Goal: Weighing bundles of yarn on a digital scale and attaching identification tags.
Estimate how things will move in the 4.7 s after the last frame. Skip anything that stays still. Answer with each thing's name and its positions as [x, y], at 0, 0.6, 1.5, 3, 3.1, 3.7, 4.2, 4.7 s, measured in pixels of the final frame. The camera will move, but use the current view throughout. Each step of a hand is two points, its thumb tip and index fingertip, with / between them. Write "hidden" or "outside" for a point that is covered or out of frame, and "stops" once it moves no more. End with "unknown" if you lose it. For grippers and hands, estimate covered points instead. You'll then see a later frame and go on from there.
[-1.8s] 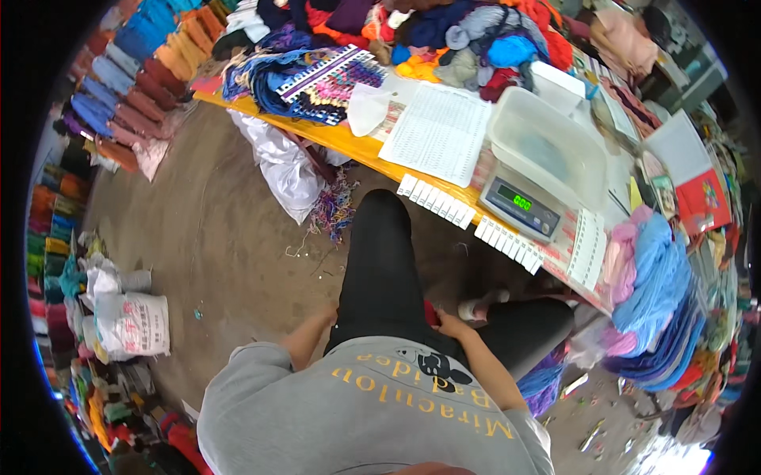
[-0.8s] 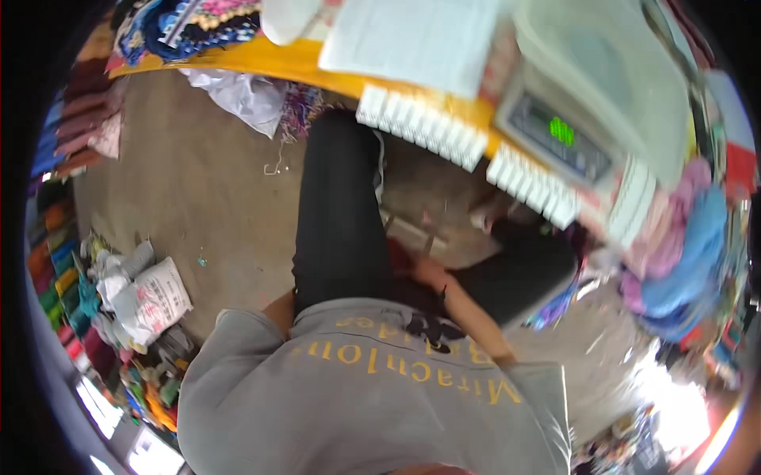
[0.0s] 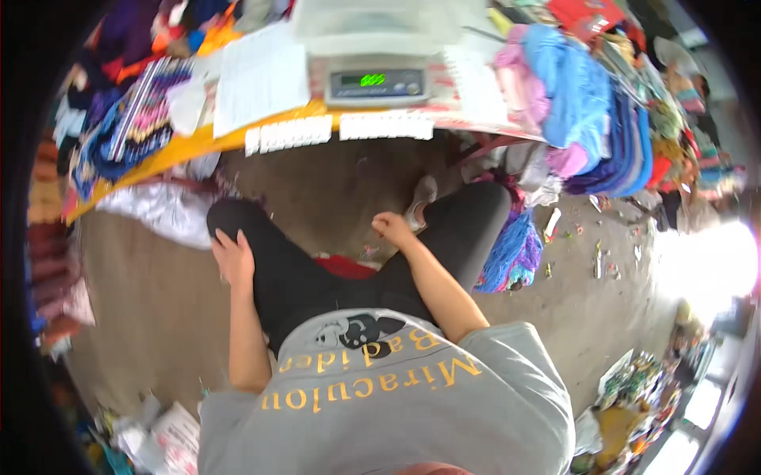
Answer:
large light blue yarn hank: [571, 101] [571, 101] [606, 99] [324, 278] [318, 279] [231, 242] [265, 253] [258, 255]
left hand: [242, 233]/[222, 228] [348, 244]/[348, 243] [344, 234]/[345, 231] [278, 239]/[333, 228] [240, 228]/[283, 206] [228, 260]/[240, 195] [245, 253]/[265, 200] [197, 244]/[218, 203]
right hand: [373, 223]/[373, 221] [548, 151]/[562, 147] [635, 104]/[630, 96] [336, 310]/[321, 323] [343, 313]/[316, 306] [276, 251]/[269, 245] [315, 261]/[315, 260] [418, 205]/[412, 213]

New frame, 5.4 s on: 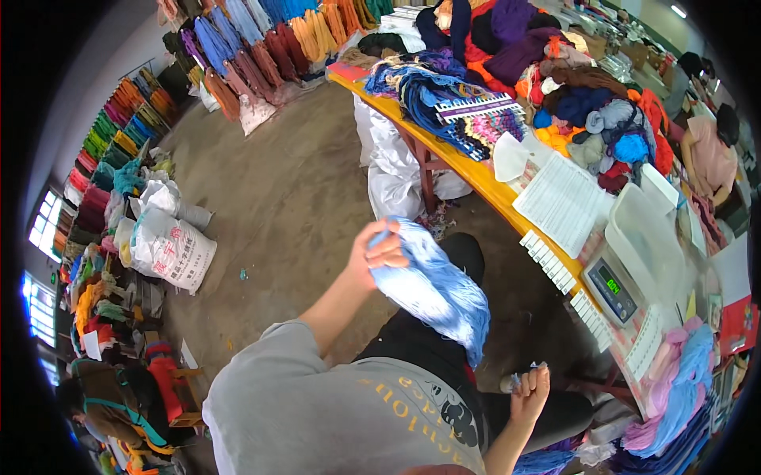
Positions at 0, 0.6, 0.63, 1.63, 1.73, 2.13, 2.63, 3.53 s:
large light blue yarn hank: [430, 285] [420, 278] [420, 280] [416, 325] [416, 315] [330, 215] [379, 247] [455, 295]
left hand: [388, 222]/[389, 233] [346, 210]/[354, 218] [347, 211]/[354, 219] [341, 336]/[353, 360] [323, 294]/[339, 325] [187, 108]/[217, 76] [432, 254]/[447, 260] [490, 310]/[501, 317]
right hand: [546, 368]/[542, 367] [473, 334]/[466, 335] [464, 331]/[457, 333] [452, 319]/[449, 328] [495, 322]/[489, 328] [554, 365]/[556, 365] [497, 297]/[494, 294] [502, 336]/[494, 336]

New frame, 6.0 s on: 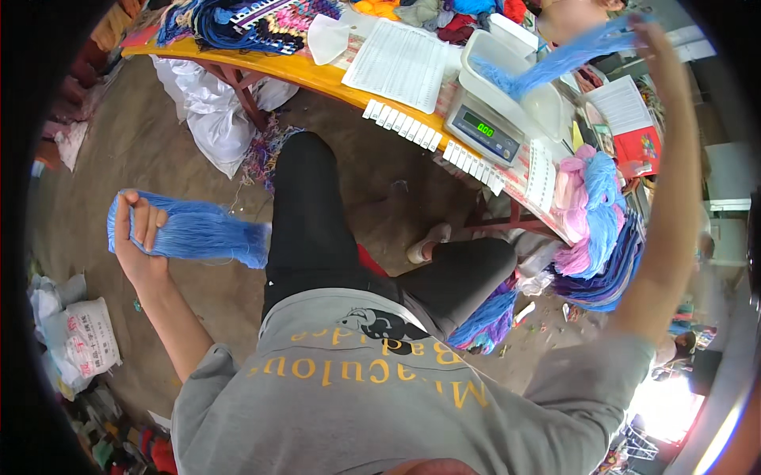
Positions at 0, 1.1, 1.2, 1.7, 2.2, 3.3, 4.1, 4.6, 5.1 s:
large light blue yarn hank: [184, 229] [175, 279] [171, 272] [188, 310] [206, 286] [330, 223] [308, 207] [249, 262] [250, 246]
small light blue yarn bundle: [556, 63] [516, 96] stops
left hand: [122, 199]/[133, 201] [85, 246]/[94, 240] [80, 237]/[89, 231] [90, 297]/[99, 296] [127, 241]/[139, 239] [402, 210]/[422, 199] [286, 200]/[278, 212] [221, 268]/[223, 273] [231, 235]/[234, 245]
right hand: [652, 23]/[635, 17] [542, 257]/[542, 250] [555, 271]/[554, 266] [536, 268]/[535, 261] [500, 289]/[502, 282] [406, 227]/[402, 218] [465, 150]/[457, 164] unknown

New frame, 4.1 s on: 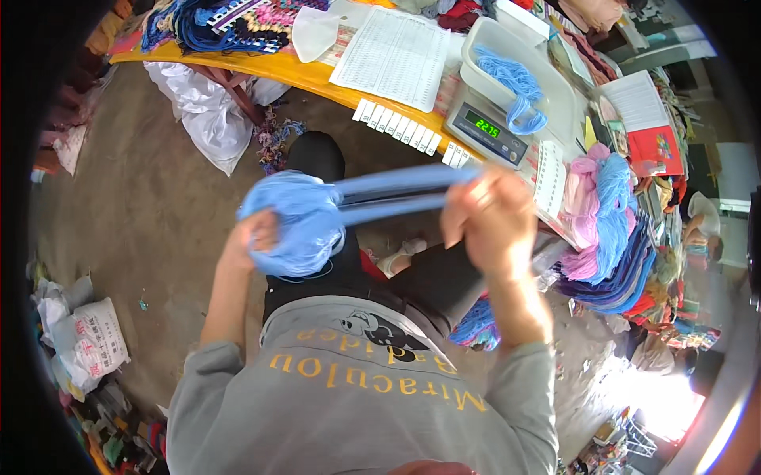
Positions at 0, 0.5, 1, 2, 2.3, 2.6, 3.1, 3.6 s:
large light blue yarn hank: [294, 223] [243, 270] [240, 260] [316, 233] [327, 231] [334, 198] [344, 188] [338, 192]
small light blue yarn bundle: [516, 89] [516, 89] [516, 89] [516, 89] [516, 89] [518, 86] [507, 110] [506, 107]
left hand: [269, 217]/[263, 232] [215, 278]/[218, 284] [220, 250]/[224, 260] [386, 238]/[407, 251] [411, 228]/[427, 247] [451, 159]/[468, 177] [480, 151]/[482, 169] [472, 152]/[477, 168]

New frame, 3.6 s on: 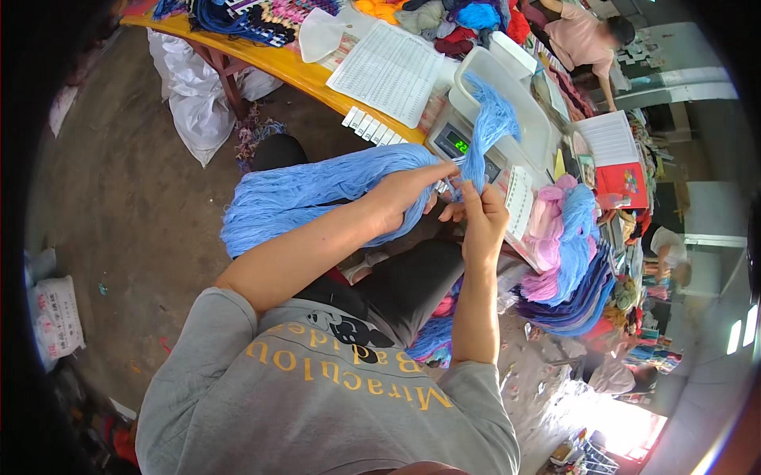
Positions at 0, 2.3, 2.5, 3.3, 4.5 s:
large light blue yarn hank: [321, 190] [164, 310] [162, 295] [294, 218] [297, 224]
small light blue yarn bundle: [489, 128] hidden hidden [506, 123] [506, 123]
left hand: [452, 166]/[454, 181] [129, 282]/[131, 278] [130, 281]/[133, 279] [328, 216]/[354, 218] [356, 213]/[378, 230]

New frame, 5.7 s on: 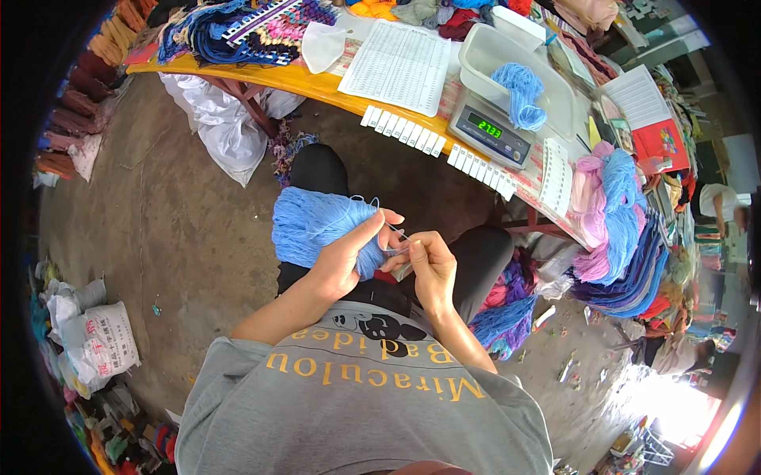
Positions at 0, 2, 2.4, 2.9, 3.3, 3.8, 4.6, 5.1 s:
large light blue yarn hank: [321, 226] [318, 231] [315, 222] [325, 209] [362, 213] [350, 202] [357, 214] [319, 214]
left hand: [375, 212]/[399, 220] [373, 223]/[390, 242] [363, 206]/[369, 212] [370, 194]/[372, 201] [391, 217]/[400, 218] [376, 204]/[400, 208] [398, 214]/[400, 220] [372, 195]/[373, 204]
right hand: [415, 242]/[404, 246] [436, 225]/[432, 223] [397, 235]/[394, 238] [410, 236]/[406, 237] [398, 240]/[397, 238] [389, 235]/[388, 234] [392, 244]/[392, 241] [402, 248]/[400, 247]

